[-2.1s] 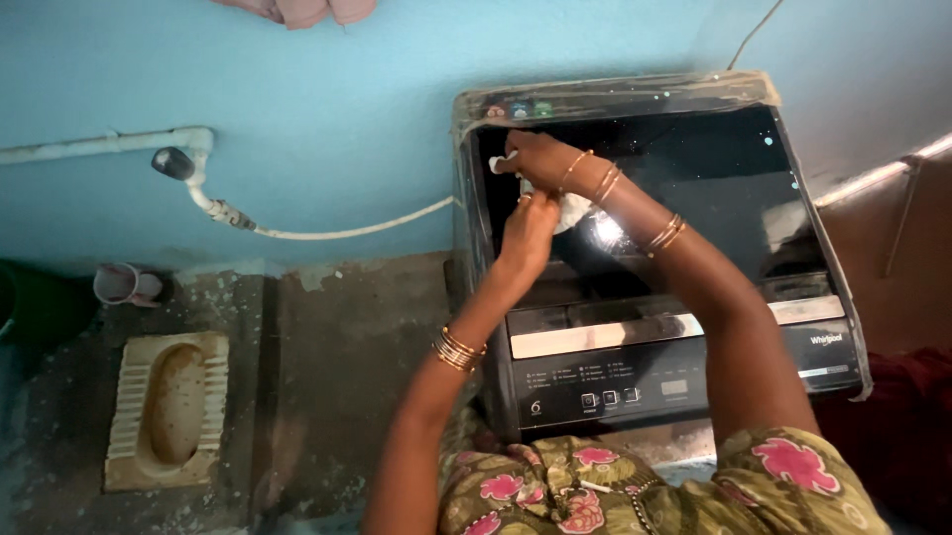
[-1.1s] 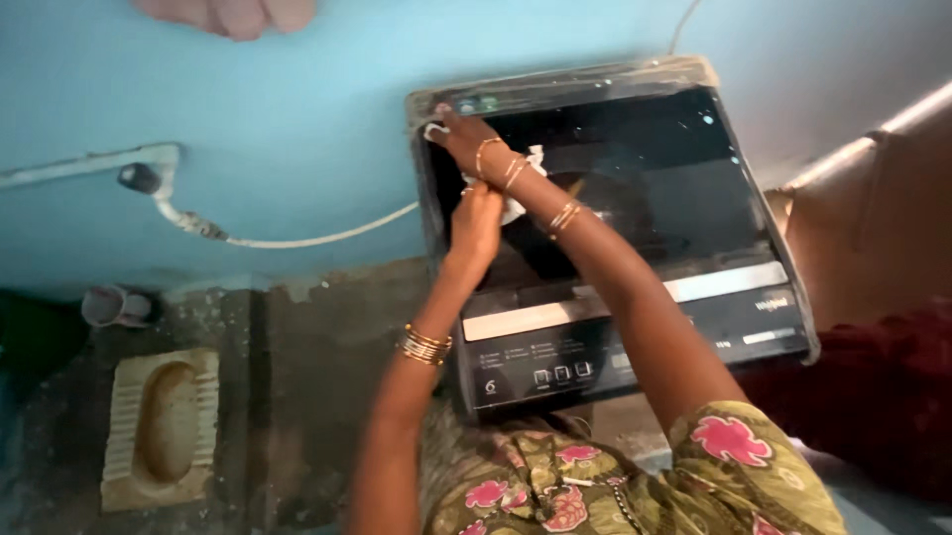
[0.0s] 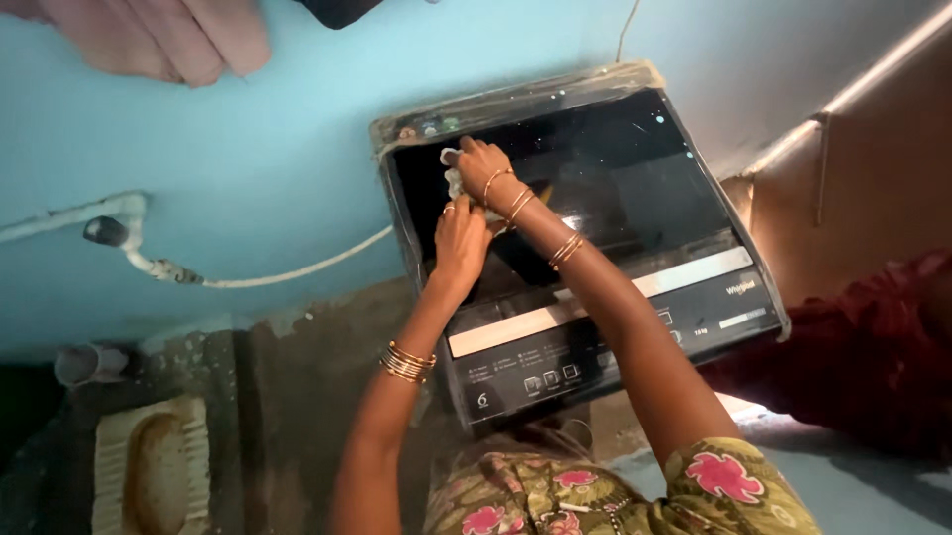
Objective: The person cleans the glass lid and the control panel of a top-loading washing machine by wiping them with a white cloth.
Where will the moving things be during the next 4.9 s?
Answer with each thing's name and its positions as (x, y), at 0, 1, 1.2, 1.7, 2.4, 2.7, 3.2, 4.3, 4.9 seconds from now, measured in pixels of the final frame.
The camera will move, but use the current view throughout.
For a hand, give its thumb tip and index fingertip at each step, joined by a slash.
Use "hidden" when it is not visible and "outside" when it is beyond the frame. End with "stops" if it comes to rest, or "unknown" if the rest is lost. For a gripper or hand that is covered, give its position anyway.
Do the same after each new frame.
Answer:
white cloth: (457, 184) (476, 192) (472, 187) (499, 207) (502, 208) (477, 195) (477, 192) (513, 228) (517, 226)
left hand: (502, 222)/(480, 206) (479, 220)/(482, 204) (482, 218)/(474, 195) (500, 225)/(474, 188) (483, 213)/(482, 197) (485, 213)/(485, 198) (491, 217)/(487, 196) (516, 265)/(522, 232) (502, 249)/(503, 210)
right hand: (455, 172)/(447, 160) (423, 160)/(430, 154) (422, 149)/(423, 141) (428, 151)/(425, 136) (439, 179)/(441, 177) (421, 158)/(424, 151) (433, 146)/(440, 142) (477, 189)/(478, 187) (446, 175)/(444, 173)

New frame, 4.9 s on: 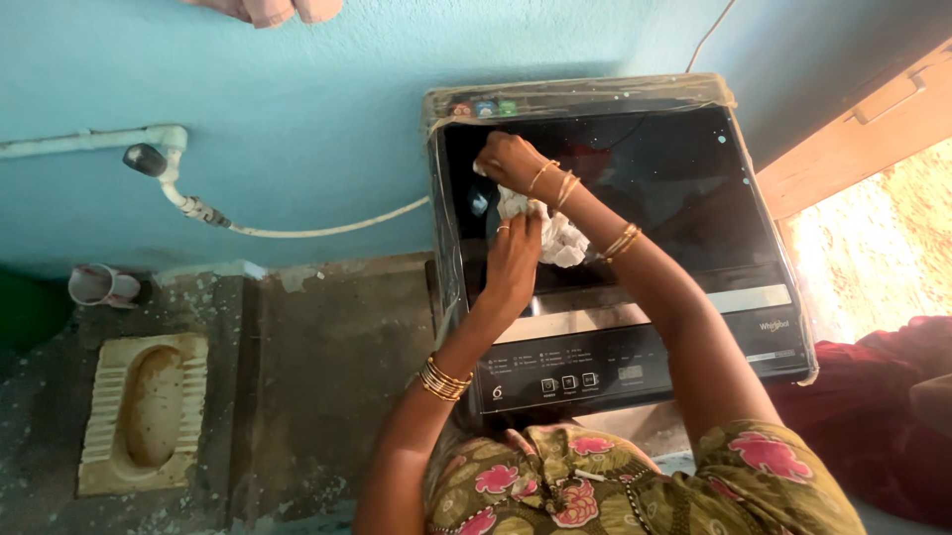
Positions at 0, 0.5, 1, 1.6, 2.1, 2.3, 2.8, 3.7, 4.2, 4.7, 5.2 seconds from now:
white cloth: (544, 227) (548, 226) (548, 216) (548, 218) (550, 214) (551, 215) (545, 205) (537, 200) stops
left hand: (526, 247)/(535, 209) (528, 238)/(533, 212) (529, 230)/(537, 205) (530, 223)/(533, 204) (530, 224)/(536, 202) (531, 226)/(535, 203) (523, 210)/(527, 191) (516, 203)/(519, 189) (515, 202)/(518, 190) (516, 197)/(518, 183) (514, 195)/(516, 181)
right hand: (483, 165)/(481, 163) (482, 183)/(479, 180) (513, 153)/(515, 154) (504, 153)/(509, 154) (500, 151)/(501, 150) (500, 156)/(504, 157) (511, 135)/(516, 135) (502, 132)/(506, 133) (495, 130)/(501, 130) (487, 123)/(493, 125) (480, 122)/(488, 125)

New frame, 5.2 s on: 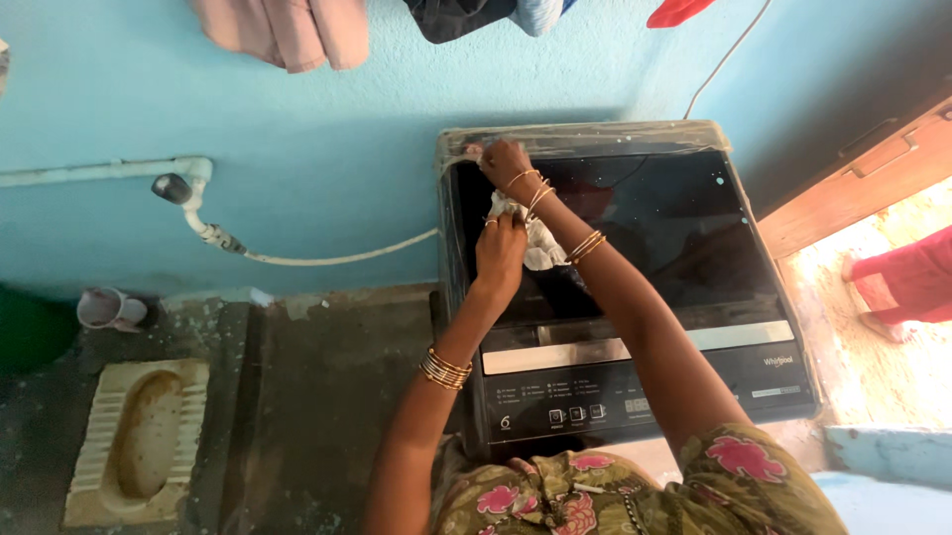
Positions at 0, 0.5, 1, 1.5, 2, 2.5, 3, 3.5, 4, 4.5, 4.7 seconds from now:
white cloth: (533, 233) (535, 236) (540, 232) (539, 233) (539, 237) (541, 240) (538, 262) (542, 259) (549, 251) stops
left hand: (512, 231)/(514, 218) (513, 234)/(513, 221) (521, 243)/(529, 222) (522, 245)/(528, 214) (518, 243)/(524, 219) (528, 262)/(530, 243) (522, 258)/(515, 227) (516, 252)/(519, 238) (542, 264)/(539, 231) (532, 259)/(537, 239) (531, 255)/(534, 247)
right hand: (482, 161)/(490, 164) (476, 165)/(484, 170) (509, 165)/(514, 168) (487, 161)/(495, 162) (501, 168)/(500, 167) (531, 184)/(530, 186) (530, 173)/(533, 177) (534, 172)/(533, 174) (520, 160)/(522, 162) (518, 161)/(523, 162) (523, 175)/(524, 178)

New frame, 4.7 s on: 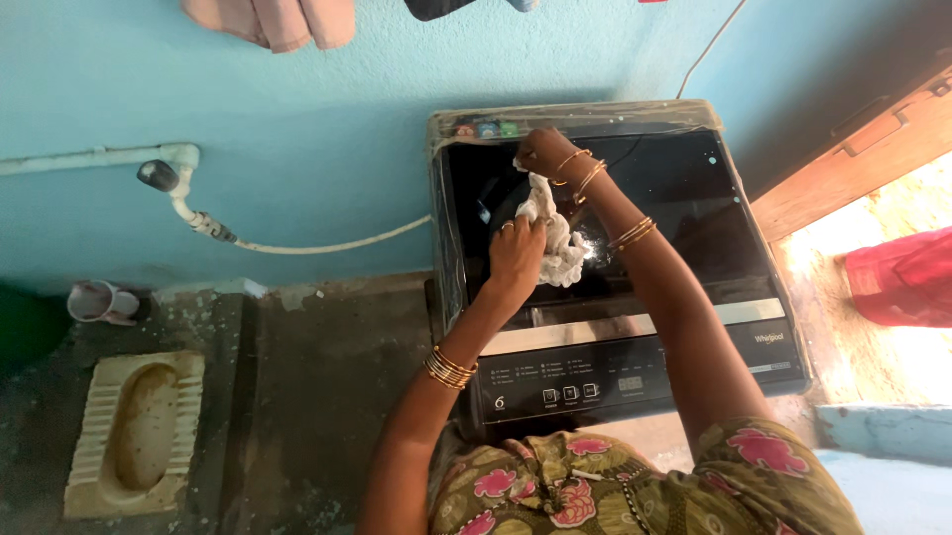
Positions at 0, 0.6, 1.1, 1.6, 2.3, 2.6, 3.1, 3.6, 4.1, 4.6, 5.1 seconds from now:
white cloth: (552, 232) (552, 234) (552, 235) (555, 244) (555, 249) (555, 250) (555, 251) (556, 258) (539, 252) (499, 251) (474, 167)
left hand: (533, 238)/(536, 230) (532, 242)/(536, 232) (532, 244)/(535, 236) (533, 250)/(538, 235) (534, 243)/(537, 230) (532, 246)/(534, 236) (535, 249)/(537, 243) (566, 274)/(542, 240) (521, 259)/(528, 242) (479, 289)/(489, 260) (454, 192)/(464, 172)
right hand: (522, 158)/(523, 160) (509, 144)/(513, 145) (511, 152)/(512, 151) (514, 170)/(513, 171) (511, 191)/(509, 189) (492, 176)/(497, 178) (514, 204)/(518, 202) (522, 202)/(505, 185) (545, 224)/(536, 214) (509, 284)/(493, 250) (474, 192)/(468, 160)

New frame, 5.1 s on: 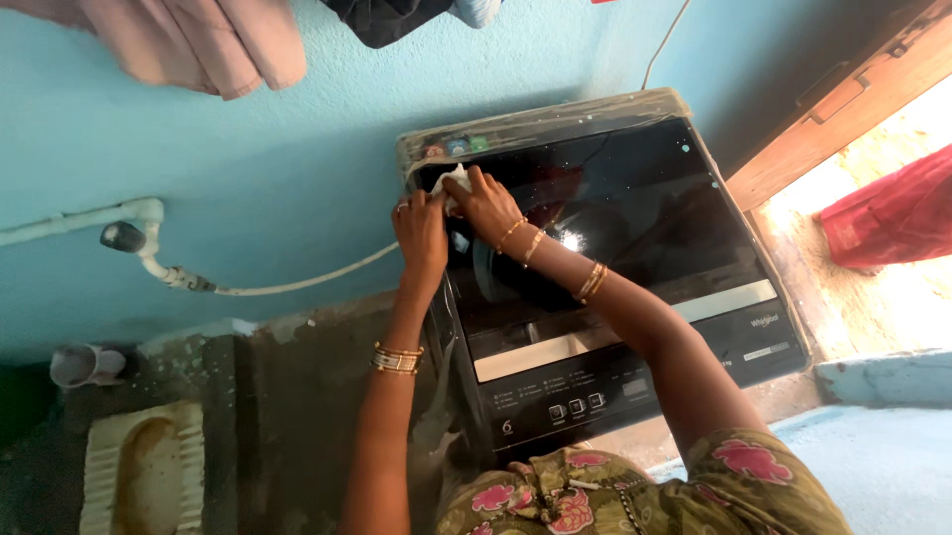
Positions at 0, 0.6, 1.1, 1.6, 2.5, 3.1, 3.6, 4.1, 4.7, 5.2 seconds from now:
white cloth: (451, 187) (450, 183) (477, 244) (498, 288) (513, 260) (506, 268) (459, 221) (431, 186) (434, 198) (449, 284)
left hand: (434, 215)/(442, 194) (443, 198)/(445, 186) (471, 259)/(471, 252) (501, 323)/(491, 296) (452, 254)/(449, 254) (474, 271)/(468, 263) (416, 228)/(415, 220) (412, 203)/(404, 184) (420, 204)/(419, 194) (432, 313)/(432, 298)
right hand: (455, 212)/(444, 181) (457, 193)/(452, 177) (486, 250)/(478, 240) (507, 287)/(504, 280) (588, 208)/(589, 200) (541, 267)/(537, 246) (480, 181)/(474, 166) (415, 191)/(403, 169) (432, 189)/(423, 174) (445, 281)/(442, 273)

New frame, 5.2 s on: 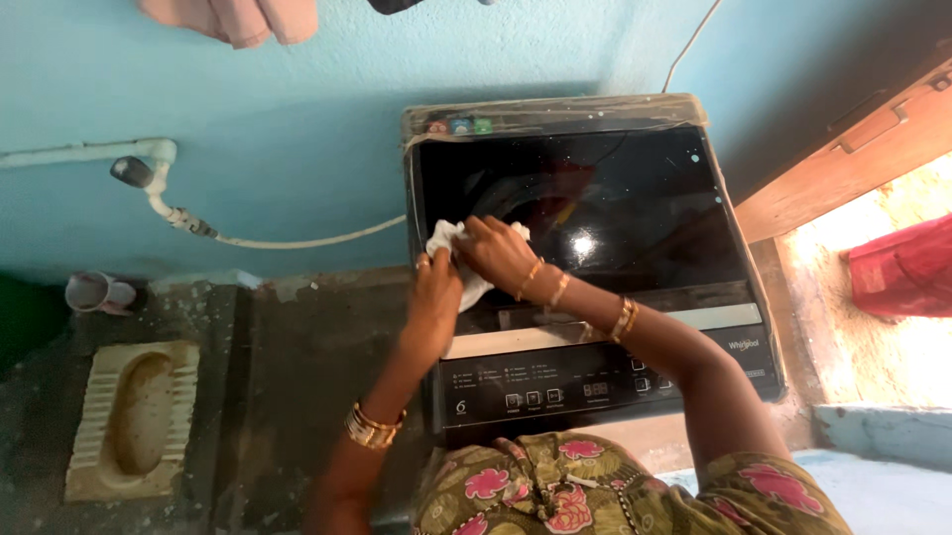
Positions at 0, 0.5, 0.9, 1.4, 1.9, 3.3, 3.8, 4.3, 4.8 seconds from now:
white cloth: (464, 259) (484, 293) (476, 260) (487, 293) (482, 239) (500, 247) (499, 233) (498, 231) (481, 186)
left hand: (444, 286)/(444, 271) (467, 314)/(464, 298) (459, 255)/(460, 242) (470, 309)/(469, 300) (468, 250)/(468, 225) (483, 240)/(481, 231) (480, 242)/(477, 233) (484, 215)/(480, 210) (470, 164)/(468, 151)
right hand: (461, 255)/(459, 247) (484, 294)/(485, 286) (469, 234)/(477, 229) (483, 284)/(491, 278) (481, 217)/(479, 210) (505, 225)/(507, 222) (500, 207)/(505, 205) (495, 206)/(497, 200) (482, 152)/(480, 145)

